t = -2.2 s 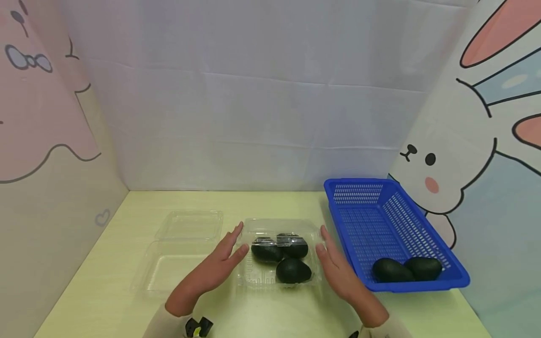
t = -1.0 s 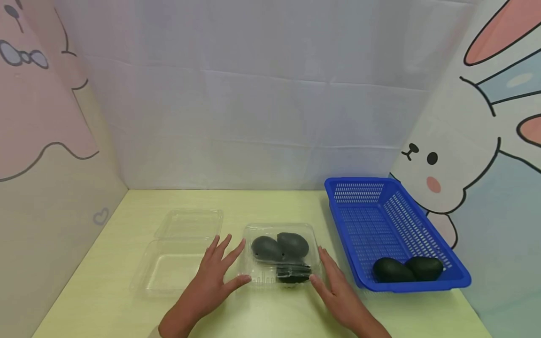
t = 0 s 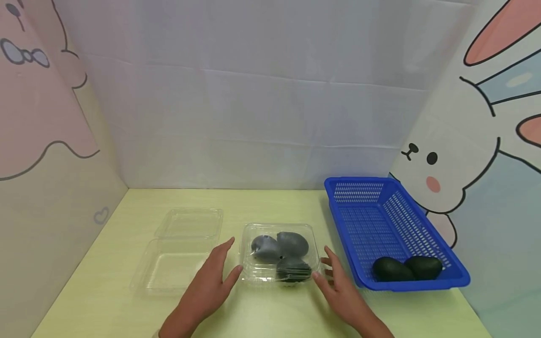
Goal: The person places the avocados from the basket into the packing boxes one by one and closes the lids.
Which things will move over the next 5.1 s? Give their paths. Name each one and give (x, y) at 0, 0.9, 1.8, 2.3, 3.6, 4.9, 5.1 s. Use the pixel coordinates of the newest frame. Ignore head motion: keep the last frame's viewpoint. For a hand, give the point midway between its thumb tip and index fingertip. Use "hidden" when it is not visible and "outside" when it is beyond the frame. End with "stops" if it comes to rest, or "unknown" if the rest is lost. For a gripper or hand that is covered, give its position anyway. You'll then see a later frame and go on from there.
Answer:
right hand: (317, 258) (317, 261) (314, 265) (314, 265) (315, 265) (317, 288) (317, 304)

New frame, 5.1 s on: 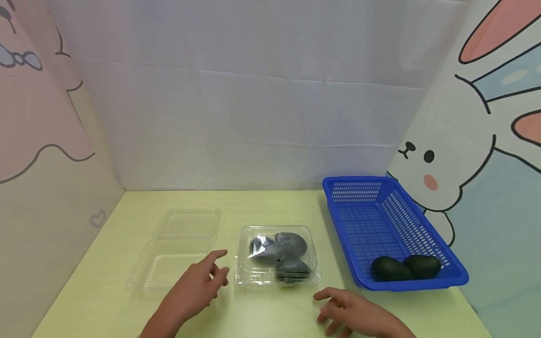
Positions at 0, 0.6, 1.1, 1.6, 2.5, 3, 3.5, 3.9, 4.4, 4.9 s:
clear plastic clamshell box: (177, 252) (177, 252) (177, 252) (177, 252) (183, 253) (185, 260) (193, 267) stops
dark green avocado: (390, 269) (390, 269) (390, 269) (390, 269) (390, 269) (386, 268) (385, 267) (384, 266) (381, 253) (371, 226)
left hand: (227, 260) (154, 236) (131, 246) (142, 253) (150, 257) (150, 267) (158, 273) (161, 273) unknown
right hand: (316, 305) (333, 303) (353, 276) (369, 250) (373, 263) (375, 268) (377, 269) (376, 269) (373, 253) (363, 225)

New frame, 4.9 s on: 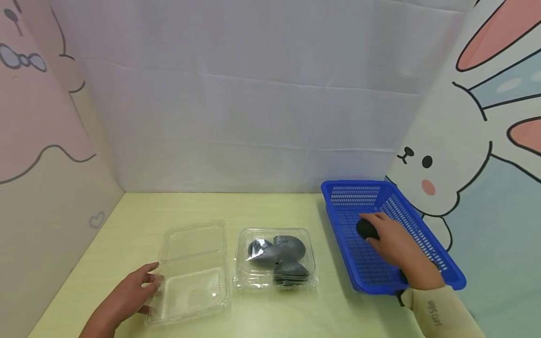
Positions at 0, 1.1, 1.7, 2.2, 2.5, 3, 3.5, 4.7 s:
dark green avocado: (370, 229) (281, 226) (216, 258) (196, 278) (195, 287) (194, 293) (192, 299) (198, 299)
right hand: (361, 228) (273, 228) (210, 265) (190, 283) (187, 290) (186, 295) (185, 300) (228, 252)

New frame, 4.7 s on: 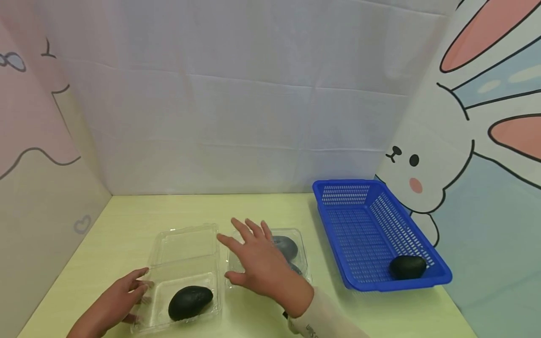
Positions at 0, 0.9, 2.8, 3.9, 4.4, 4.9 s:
dark green avocado: (407, 267) (407, 267) (407, 267) hidden (385, 245) (370, 224)
right hand: (220, 255) (329, 226) unknown

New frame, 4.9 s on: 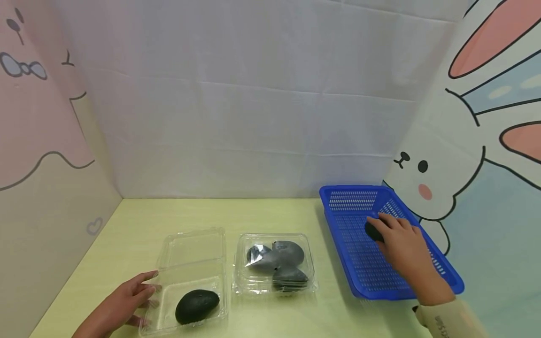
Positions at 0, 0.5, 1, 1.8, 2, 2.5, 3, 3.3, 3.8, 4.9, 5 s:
dark green avocado: (378, 230) (342, 218) (298, 218) (227, 247) (214, 256) (200, 271) (201, 277) (200, 278) (197, 278) (203, 285) (203, 285)
right hand: (370, 232) (335, 222) (291, 223) (222, 251) (209, 261) (194, 276) (193, 281) (192, 281) stops

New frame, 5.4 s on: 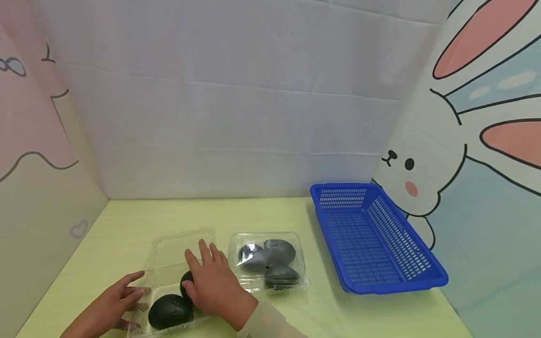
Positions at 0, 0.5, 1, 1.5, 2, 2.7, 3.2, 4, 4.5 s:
clear plastic clamshell box: (177, 281) (177, 281) (177, 281) (173, 282) (173, 279) (170, 275) (168, 275) (165, 282) (167, 295)
left hand: (143, 283) (139, 275) (143, 267) (144, 266) (141, 263) (134, 261) (134, 263) (118, 265) (112, 273)
right hand: (184, 266) (187, 259) (187, 258) (186, 259) (183, 261) (187, 248) (190, 245) (196, 247) (196, 270)

